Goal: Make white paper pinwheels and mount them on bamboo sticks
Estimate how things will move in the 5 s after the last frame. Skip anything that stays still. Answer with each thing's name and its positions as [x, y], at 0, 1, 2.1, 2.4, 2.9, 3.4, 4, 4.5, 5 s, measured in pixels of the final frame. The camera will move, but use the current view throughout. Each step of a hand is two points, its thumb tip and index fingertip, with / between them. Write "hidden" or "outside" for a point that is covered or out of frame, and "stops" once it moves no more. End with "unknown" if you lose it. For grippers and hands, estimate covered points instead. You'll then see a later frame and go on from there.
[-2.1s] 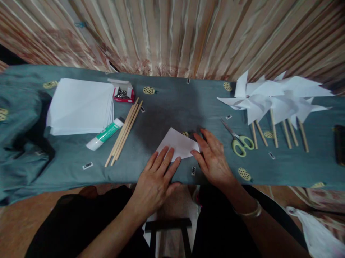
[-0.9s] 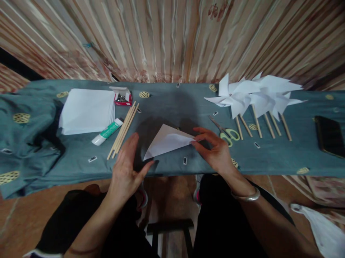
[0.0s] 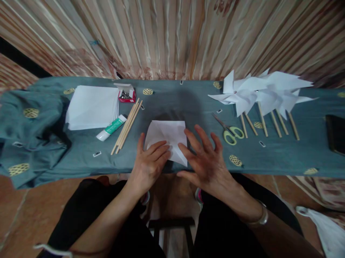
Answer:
creased white paper square: [167, 140] [178, 152] [173, 143] stops
left hand: [166, 157]/[172, 155] [164, 170]/[173, 165] [164, 156]/[162, 142] [180, 173]/[183, 154] [181, 174]/[181, 152] [180, 173]/[181, 152] [180, 174]/[181, 153] [180, 173]/[181, 152] [174, 172]/[178, 155]
right hand: [175, 172]/[177, 149] [195, 158]/[188, 159] [186, 141]/[186, 135] [186, 140]/[186, 134] [186, 139]/[186, 134] [186, 139]/[186, 133] [186, 139]/[186, 134] [181, 144]/[181, 130] [185, 148]/[186, 132]

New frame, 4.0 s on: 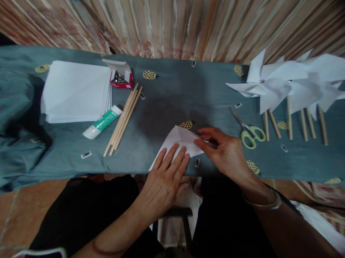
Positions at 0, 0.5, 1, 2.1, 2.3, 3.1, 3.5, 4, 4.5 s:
creased white paper square: [179, 143] [180, 143] [182, 143] [179, 153] [185, 155] [187, 128] [175, 108] [163, 98] [147, 76]
green-handled scissors: [246, 129] [246, 129] [246, 129] [246, 129] [246, 129] [243, 129] [241, 129] [228, 132] [202, 151]
left hand: [187, 180]/[190, 156] [187, 179]/[190, 156] [180, 178]/[185, 159] [161, 151]/[160, 133] [173, 149]/[162, 123] [182, 139]/[176, 136] [181, 130]/[168, 118] [175, 116]/[165, 109] [165, 103]/[149, 85]
right hand: [197, 140]/[196, 133] [192, 148]/[193, 129] [195, 152]/[198, 131] [199, 155]/[199, 151] [212, 154]/[209, 156] [247, 132]/[239, 125] [250, 139]/[248, 129] [237, 143]/[234, 135] [196, 166]/[189, 149]

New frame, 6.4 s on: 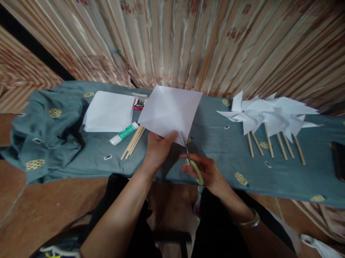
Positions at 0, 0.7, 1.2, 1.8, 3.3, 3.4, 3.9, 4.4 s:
creased white paper square: [171, 113] [171, 113] [172, 111] [177, 114] [186, 120] stops
green-handled scissors: [190, 159] [190, 159] [189, 159] [190, 157] [194, 153] stops
left hand: [178, 131]/[176, 130] [178, 132]/[176, 130] [179, 131]/[176, 129] [183, 135]/[179, 131] [190, 141]/[185, 136] stops
right hand: [184, 166]/[179, 159] [182, 170]/[178, 158] [181, 171]/[179, 159] [182, 169]/[180, 158] [185, 163]/[187, 147] stops

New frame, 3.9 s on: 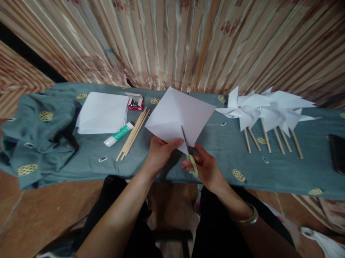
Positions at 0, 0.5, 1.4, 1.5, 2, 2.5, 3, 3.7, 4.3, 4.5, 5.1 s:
creased white paper square: [180, 118] [180, 119] [160, 116] [172, 121] [197, 145] [200, 127] [164, 114] [162, 113] stops
green-handled scissors: [189, 152] [189, 152] [213, 150] [225, 136] [223, 133] [229, 129] [203, 151] [188, 161] stops
left hand: [185, 140]/[180, 135] [185, 140]/[180, 135] [167, 136]/[163, 131] [170, 142]/[169, 139] [185, 152]/[185, 149] [182, 137]/[179, 135] [155, 117]/[149, 110] [150, 118]/[146, 109] [150, 119]/[148, 111] [150, 119]/[147, 111] [147, 119]/[145, 109]
right hand: [180, 161]/[184, 146] [181, 161]/[184, 146] [209, 155]/[201, 151] [220, 141]/[212, 138] [208, 142]/[211, 137] [212, 132]/[215, 131] [205, 154]/[190, 151] [191, 173]/[178, 168] [190, 171]/[177, 168] stops

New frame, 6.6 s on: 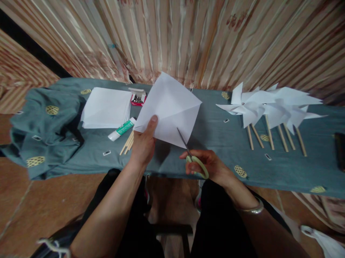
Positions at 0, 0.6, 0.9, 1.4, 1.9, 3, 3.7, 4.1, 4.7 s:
creased white paper square: [169, 111] [169, 111] [173, 115] [174, 115] [174, 115] [163, 111] [194, 141] [201, 125] [169, 114]
green-handled scissors: [190, 154] [190, 153] [191, 152] [191, 153] [191, 152] [204, 155] [225, 133] [233, 123] [199, 143]
left hand: [155, 115]/[153, 105] [157, 115]/[154, 107] [162, 117]/[156, 109] [163, 118]/[156, 108] [164, 118]/[157, 108] [151, 114]/[149, 105] [178, 127]/[182, 130] [201, 145]/[194, 130] [152, 114]/[154, 107]
right hand: [184, 169]/[180, 160] [184, 165]/[181, 160] [186, 164]/[181, 159] [185, 164]/[181, 159] [184, 163]/[181, 159] [202, 165]/[194, 163] [209, 137]/[212, 133] [214, 126]/[217, 126] [188, 150]/[189, 149]

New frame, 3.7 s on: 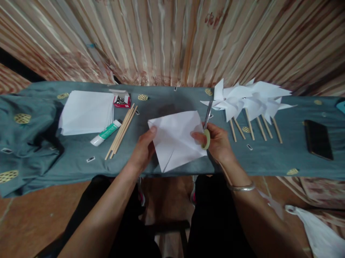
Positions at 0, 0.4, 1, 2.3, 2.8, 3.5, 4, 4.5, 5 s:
creased white paper square: [178, 140] [183, 123] [151, 115] [152, 113] [151, 112] [149, 112] [149, 112] [154, 115] [153, 115]
green-handled scissors: [206, 129] [212, 119] [182, 141] [177, 154] stops
left hand: [159, 127]/[165, 130] [182, 143]/[178, 128] [134, 116]/[136, 109] [134, 117]/[135, 110] [134, 117]/[135, 109] [131, 116]/[129, 107] [132, 118]/[130, 108] [136, 119]/[136, 111] [135, 119]/[136, 111]
right hand: [191, 134]/[195, 130] [195, 124]/[199, 123] [171, 148]/[174, 147] [167, 167]/[174, 167] [168, 167]/[174, 166] [168, 169]/[173, 164] [167, 170]/[172, 163] stops

